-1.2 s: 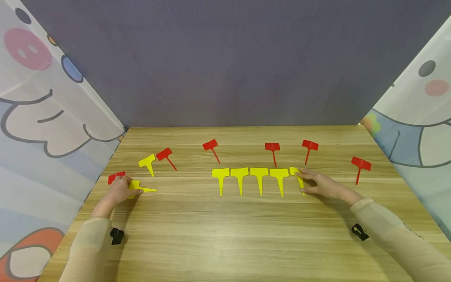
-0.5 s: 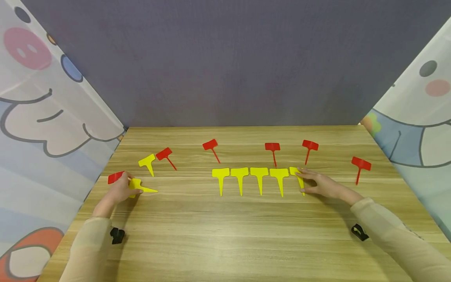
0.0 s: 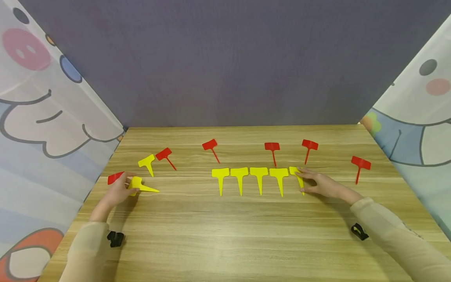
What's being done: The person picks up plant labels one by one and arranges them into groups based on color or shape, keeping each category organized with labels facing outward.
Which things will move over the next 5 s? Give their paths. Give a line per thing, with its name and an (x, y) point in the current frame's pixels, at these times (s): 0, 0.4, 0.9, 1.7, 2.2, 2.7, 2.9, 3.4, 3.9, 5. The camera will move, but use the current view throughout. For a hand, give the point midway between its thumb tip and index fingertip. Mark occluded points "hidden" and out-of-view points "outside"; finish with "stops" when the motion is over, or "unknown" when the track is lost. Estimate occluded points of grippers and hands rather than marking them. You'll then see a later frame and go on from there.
yellow T-shaped plant label: (140, 186) (144, 185) (154, 181) (180, 176) (193, 175) (200, 176) (200, 176) stops
left hand: (130, 185) (133, 180) (146, 174) (175, 168) (191, 168) (198, 169) (199, 170) (201, 172) stops

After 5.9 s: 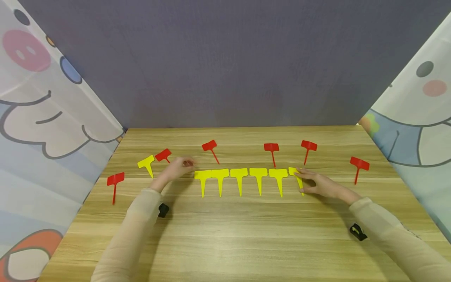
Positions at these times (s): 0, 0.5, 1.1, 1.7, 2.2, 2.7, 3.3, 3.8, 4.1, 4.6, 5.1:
left hand: (192, 167) (179, 165) (162, 164) (151, 160) (147, 159) (145, 159) stops

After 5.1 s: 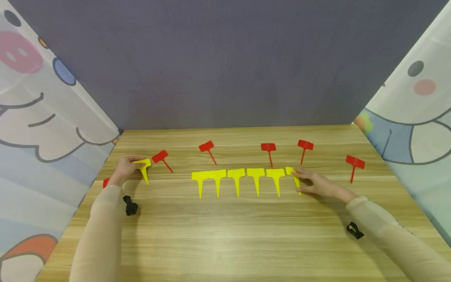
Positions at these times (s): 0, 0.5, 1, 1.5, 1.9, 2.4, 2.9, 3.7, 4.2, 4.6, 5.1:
yellow T-shaped plant label: (143, 168) (150, 170) (159, 172) (169, 175) (174, 177) (178, 180) (180, 181) stops
left hand: (139, 162) (146, 163) (156, 166) (166, 169) (173, 171) (177, 174) stops

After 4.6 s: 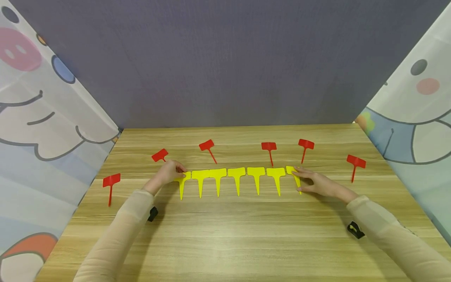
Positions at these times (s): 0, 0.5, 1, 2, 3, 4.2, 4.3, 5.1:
left hand: (181, 176) (179, 173) (170, 170) (139, 171) (112, 175) (106, 179) stops

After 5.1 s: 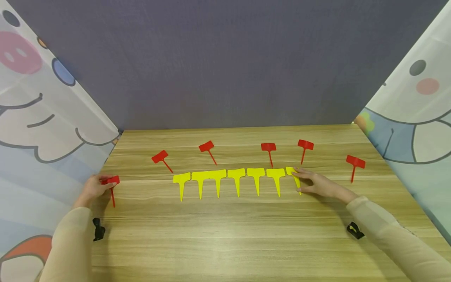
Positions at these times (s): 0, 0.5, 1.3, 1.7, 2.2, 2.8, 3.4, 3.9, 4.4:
red T-shaped plant label: (111, 186) (112, 187) (120, 188) (127, 185) (140, 181) (159, 184) (173, 192) (180, 199) (184, 203)
left hand: (105, 184) (104, 184) (109, 180) (118, 176) (132, 173) (153, 175) (169, 183) (178, 190) (182, 196)

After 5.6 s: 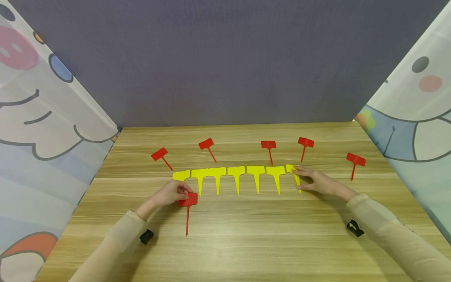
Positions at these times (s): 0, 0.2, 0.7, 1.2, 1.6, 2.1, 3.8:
left hand: (186, 198) (186, 199) (186, 201) (186, 202) (186, 202) (178, 184) (157, 156)

